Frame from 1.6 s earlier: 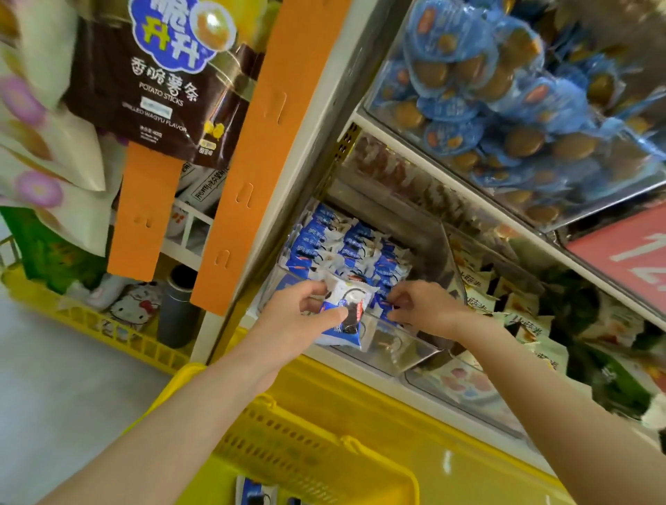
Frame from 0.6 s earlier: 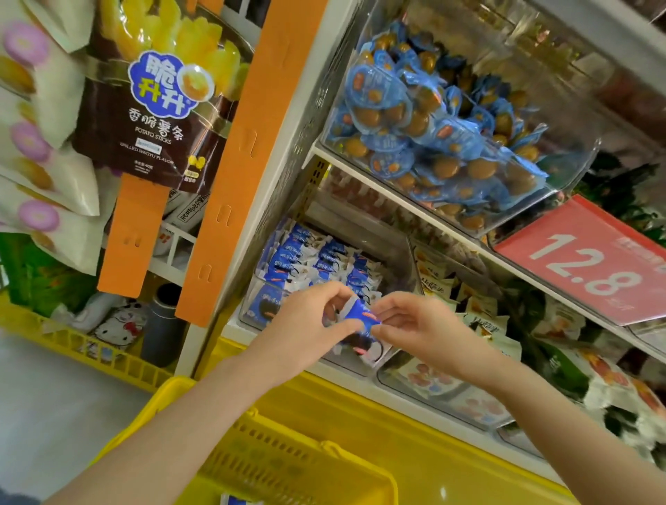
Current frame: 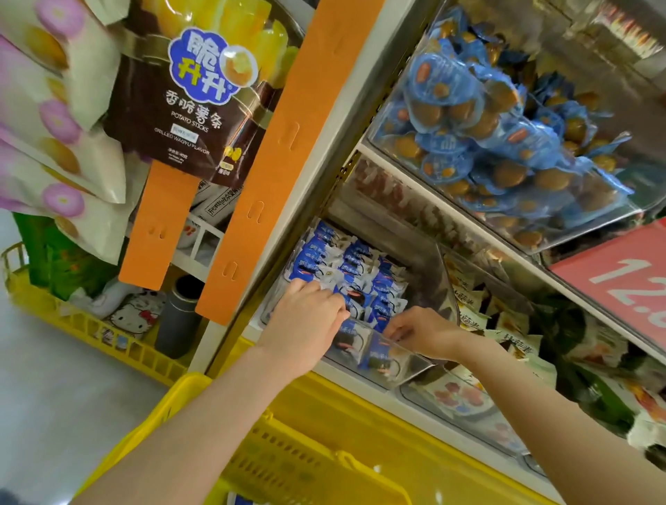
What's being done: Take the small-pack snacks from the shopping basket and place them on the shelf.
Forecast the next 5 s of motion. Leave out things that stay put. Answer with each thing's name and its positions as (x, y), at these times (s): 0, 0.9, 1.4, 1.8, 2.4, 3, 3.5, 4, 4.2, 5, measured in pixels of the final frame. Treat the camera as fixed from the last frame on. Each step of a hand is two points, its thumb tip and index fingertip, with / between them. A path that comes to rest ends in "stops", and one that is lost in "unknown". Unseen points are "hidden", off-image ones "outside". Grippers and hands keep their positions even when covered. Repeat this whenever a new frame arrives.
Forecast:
blue and white Oreo packet: hidden hidden outside outside outside outside outside (382, 258) (361, 231) (337, 219)
blue and white Oreo packet: hidden outside outside outside outside outside (357, 455) (297, 282) (287, 271) (291, 261)
left hand: (353, 305)/(345, 305) (334, 426)/(341, 410) outside outside outside outside/(307, 496) (368, 476)/(366, 419) (308, 282)/(302, 250) (297, 271)/(290, 240) (303, 268)/(294, 247)
right hand: (393, 342)/(381, 341) (381, 437)/(374, 424) outside outside outside outside outside/(354, 486) (381, 255)/(391, 250) (358, 232)/(366, 246) (340, 217)/(348, 208)

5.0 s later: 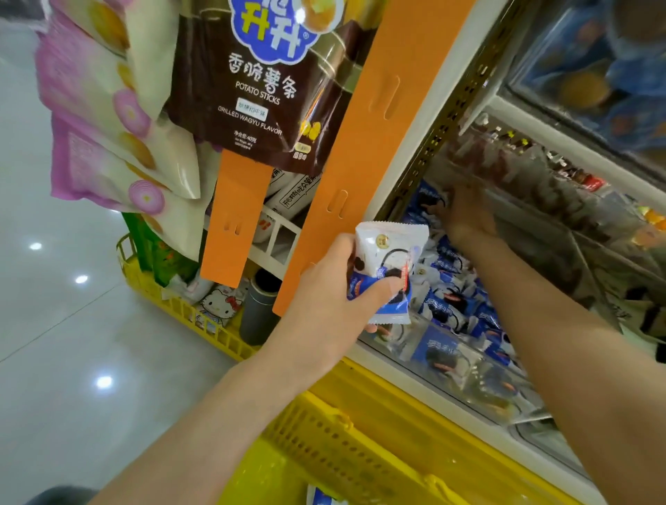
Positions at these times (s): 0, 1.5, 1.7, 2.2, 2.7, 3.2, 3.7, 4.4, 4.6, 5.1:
blue and white Oreo packet: (385, 271) (444, 217) (437, 207) (431, 211) stops
blue and white Oreo packet: outside outside outside outside outside outside outside outside outside (332, 497)
left hand: (399, 277)/(387, 248) (437, 312)/(430, 316) (435, 314)/(430, 320) (427, 309)/(423, 317) (438, 322)/(442, 311) (416, 483)/(424, 456) outside/(341, 493) outside outside (352, 497)/(346, 487)
right hand: (434, 200)/(444, 188) (444, 212)/(457, 217) (442, 201)/(444, 209) (434, 210)/(453, 205) (494, 345)/(492, 307) outside outside outside outside outside

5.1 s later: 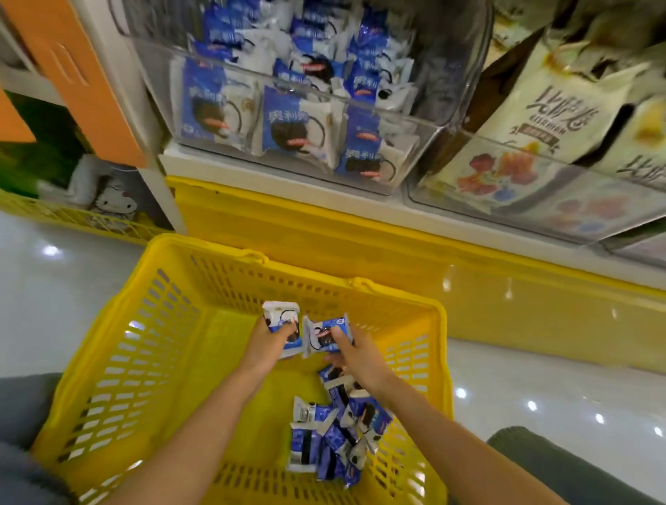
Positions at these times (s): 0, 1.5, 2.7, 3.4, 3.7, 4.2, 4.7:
blue and white Oreo packet: (283, 327) (92, 8) (152, 29) outside outside outside outside
blue and white Oreo packet: (328, 335) outside outside outside hidden hidden hidden
left hand: (294, 320)/(288, 314) outside (152, 35)/outside (207, 44)/(225, 43) (210, 47)/(230, 72) (215, 54)/(234, 71) (220, 62)/(237, 43)
right hand: (328, 326)/(323, 330) outside outside outside outside outside (302, 62)/(307, 23)

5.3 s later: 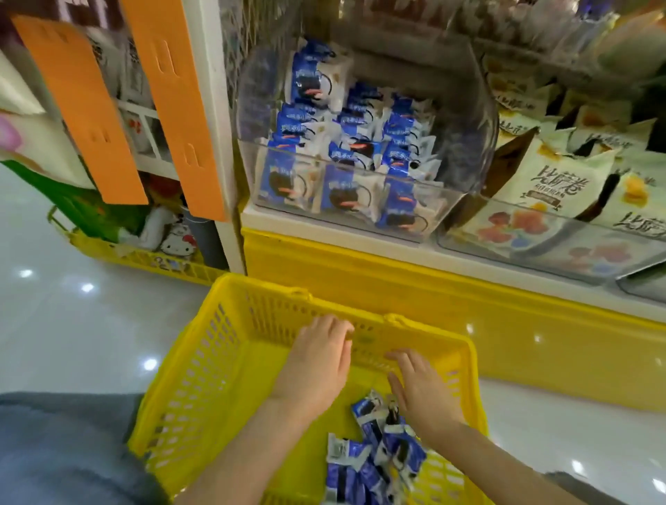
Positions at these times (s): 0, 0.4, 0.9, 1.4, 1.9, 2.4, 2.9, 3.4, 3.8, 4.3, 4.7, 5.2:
blue and white Oreo packet: (371, 425) (371, 425) (377, 421) (354, 378) (374, 361) (347, 330) (358, 83) (311, 96) (307, 91) stops
blue and white Oreo packet: (341, 483) (342, 483) (336, 464) (351, 406) (352, 371) (318, 287) (240, 166) (195, 131) (197, 136) (247, 160) (298, 204) (374, 108)
left hand: (353, 334)/(355, 320) (348, 453)/(346, 450) (340, 459)/(337, 453) (342, 364)/(362, 374) (367, 328)/(365, 326) (370, 270)/(352, 260) (286, 151)/(282, 134) (238, 117)/(235, 118) (215, 122)/(227, 121) (214, 107)/(282, 126) (279, 172)/(263, 165) (294, 126)/(301, 119)
right hand: (386, 367)/(383, 349) (386, 439)/(380, 425) (379, 411)/(387, 420) (362, 391)/(366, 389) (386, 364)/(387, 343) (351, 307)/(344, 290) (360, 84)/(383, 93) (312, 100)/(331, 84) (298, 62)/(304, 52) (259, 185)/(270, 150) (325, 187)/(300, 188) (367, 103)/(394, 108)

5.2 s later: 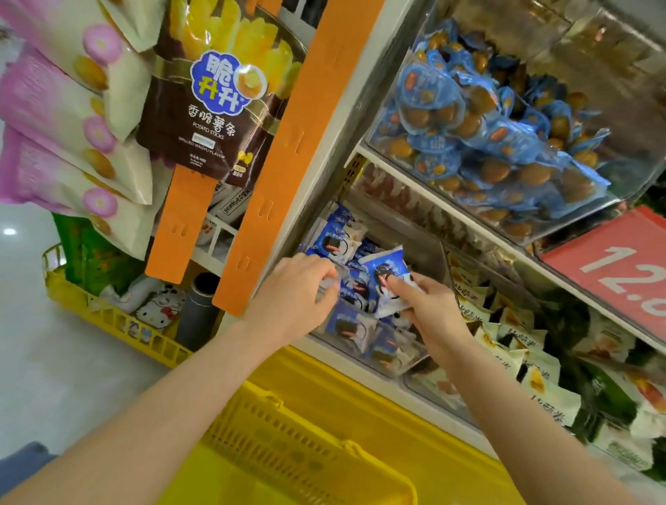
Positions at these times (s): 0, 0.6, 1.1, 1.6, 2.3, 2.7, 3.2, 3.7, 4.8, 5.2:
blue and white Oreo packet: (388, 280) (332, 243) (329, 252) stops
blue and white Oreo packet: hidden hidden hidden hidden outside outside outside outside outside (284, 437)
blue and white Oreo packet: hidden hidden hidden hidden hidden hidden outside outside outside (323, 496)
left hand: (339, 279)/(341, 272) (334, 284)/(334, 292) (329, 289)/(334, 290) (330, 365)/(335, 340) (153, 423)/(145, 420) (154, 420)/(145, 420) outside/(257, 484) outside/(261, 496) outside/(253, 490) (318, 457)/(311, 414)
right hand: (384, 275)/(394, 276) (330, 238)/(344, 226) (341, 254)/(351, 235) (399, 404)/(398, 372) outside outside outside outside (313, 489)/outside outside/(311, 479)

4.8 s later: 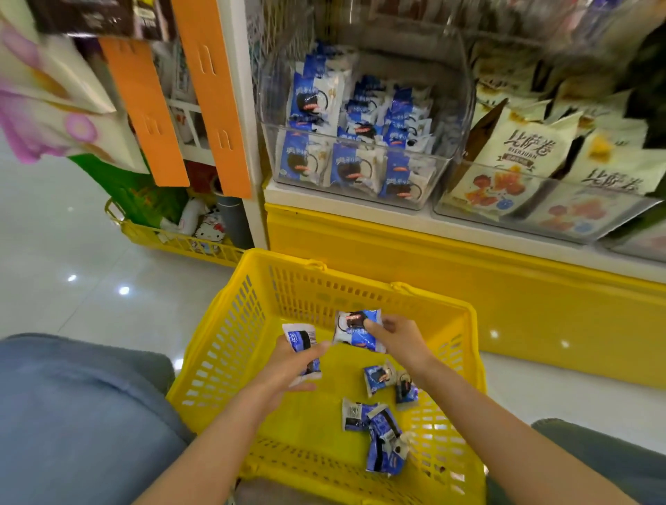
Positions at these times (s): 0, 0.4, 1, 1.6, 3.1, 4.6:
blue and white Oreo packet: (303, 352) (297, 272) (276, 173) (237, 131) (285, 184) (300, 105)
blue and white Oreo packet: (359, 329) (341, 307) (349, 151) (306, 99) (289, 92) hidden
left hand: (330, 342)/(313, 330) (334, 282)/(325, 252) (294, 161)/(289, 148) (249, 115)/(244, 100) (280, 148)/(287, 152) (309, 143)/(317, 117)
right hand: (363, 320)/(367, 334) (346, 323)/(340, 304) (359, 144)/(365, 132) (307, 104)/(327, 92) (296, 196)/(299, 189) (301, 108)/(305, 94)

